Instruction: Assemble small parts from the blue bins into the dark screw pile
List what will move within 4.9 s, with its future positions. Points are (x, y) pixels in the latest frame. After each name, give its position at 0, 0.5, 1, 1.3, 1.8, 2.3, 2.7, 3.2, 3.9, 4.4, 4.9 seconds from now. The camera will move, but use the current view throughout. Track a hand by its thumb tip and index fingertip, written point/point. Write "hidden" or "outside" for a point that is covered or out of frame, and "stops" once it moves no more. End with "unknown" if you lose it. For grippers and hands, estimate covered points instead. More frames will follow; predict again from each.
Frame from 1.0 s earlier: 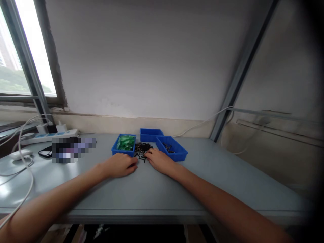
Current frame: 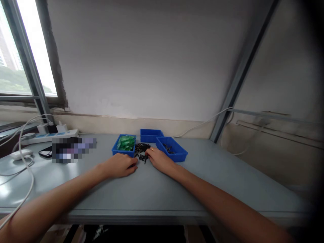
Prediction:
small dark screw: hidden hidden hidden hidden hidden hidden (141, 153) (141, 163) stops
right hand: (151, 155)/(145, 157) (140, 161)/(140, 159) (142, 157)/(141, 156) (141, 153)/(141, 154) (140, 152)/(139, 154) (142, 149)/(142, 153) (142, 156)/(142, 159) (142, 166)/(143, 170) (142, 169)/(143, 166) (143, 167)/(144, 170) (143, 166)/(143, 171)

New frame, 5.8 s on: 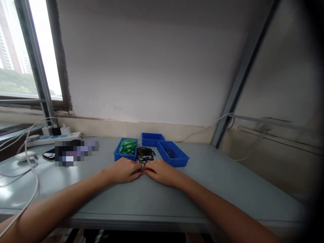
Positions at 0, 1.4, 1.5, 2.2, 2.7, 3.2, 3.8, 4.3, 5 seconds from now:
left hand: (140, 174)/(137, 174) (142, 170)/(140, 170) (142, 170)/(140, 170) (140, 172)/(139, 173) (140, 172)/(140, 173) (141, 171)/(139, 174) (140, 170)/(138, 174) (140, 171)/(138, 172) (142, 168)/(142, 168)

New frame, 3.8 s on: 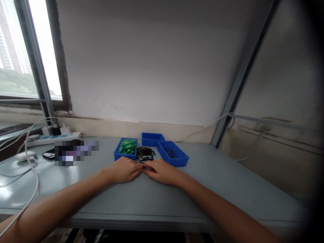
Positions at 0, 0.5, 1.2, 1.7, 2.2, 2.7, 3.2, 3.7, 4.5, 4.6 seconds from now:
left hand: (140, 171)/(139, 174) (140, 171)/(138, 172) (143, 168)/(142, 168) (141, 170)/(142, 171) (141, 170)/(142, 172) (145, 172)/(142, 172) (147, 179)/(141, 175) (142, 174)/(140, 174) stops

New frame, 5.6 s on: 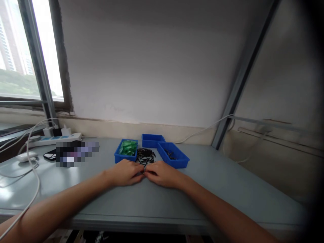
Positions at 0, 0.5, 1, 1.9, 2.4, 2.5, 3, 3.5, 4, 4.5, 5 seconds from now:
small dark screw: (144, 169) (144, 169) (144, 169) (146, 168) (145, 169) (148, 164) hidden hidden hidden hidden hidden
left hand: (141, 177)/(138, 177) (140, 175)/(138, 176) (143, 172)/(139, 174) (140, 171)/(137, 174) (141, 169)/(136, 173) (141, 169)/(136, 172) (138, 172)/(135, 172) stops
right hand: (146, 174)/(149, 180) (147, 174)/(148, 176) (145, 172)/(146, 177) (147, 173)/(146, 172) (146, 175)/(147, 177) (149, 166)/(150, 169) (167, 151)/(165, 153) (152, 152)/(150, 154) (154, 152)/(152, 154) (154, 153)/(151, 155) (154, 152)/(149, 154)

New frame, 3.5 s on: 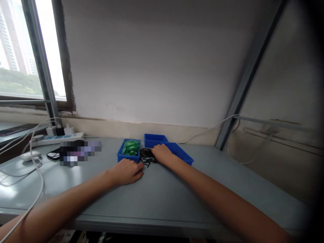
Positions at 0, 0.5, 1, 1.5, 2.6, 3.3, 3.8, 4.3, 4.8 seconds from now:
right hand: (155, 152)/(153, 154) (157, 152)/(154, 154) (157, 153)/(154, 155) (157, 152)/(152, 154) (146, 170)/(147, 169) (148, 174)/(150, 177) (149, 174)/(148, 178) (148, 174)/(149, 178) (147, 172)/(149, 177)

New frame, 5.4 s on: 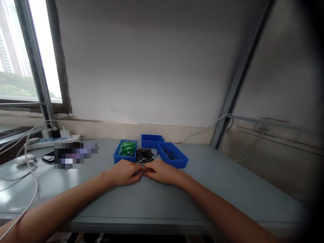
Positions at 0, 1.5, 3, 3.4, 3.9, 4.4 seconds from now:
blue plastic bin with dark parts: (173, 155) (173, 155) (180, 151) (188, 138) (152, 136) (145, 141)
blue plastic bin, nearly empty: (152, 141) (152, 141) (157, 142) (172, 149) (180, 162) (177, 158)
left hand: (139, 175)/(138, 176) (140, 175)/(138, 176) (157, 145)/(157, 142) (163, 147)/(166, 149) (161, 154)/(164, 157) (127, 141)/(127, 143)
right hand: (146, 174)/(146, 177) (148, 169)/(149, 176) (184, 152)/(180, 152) (193, 139)/(188, 138) (158, 138)/(155, 138) (149, 143)/(147, 142)

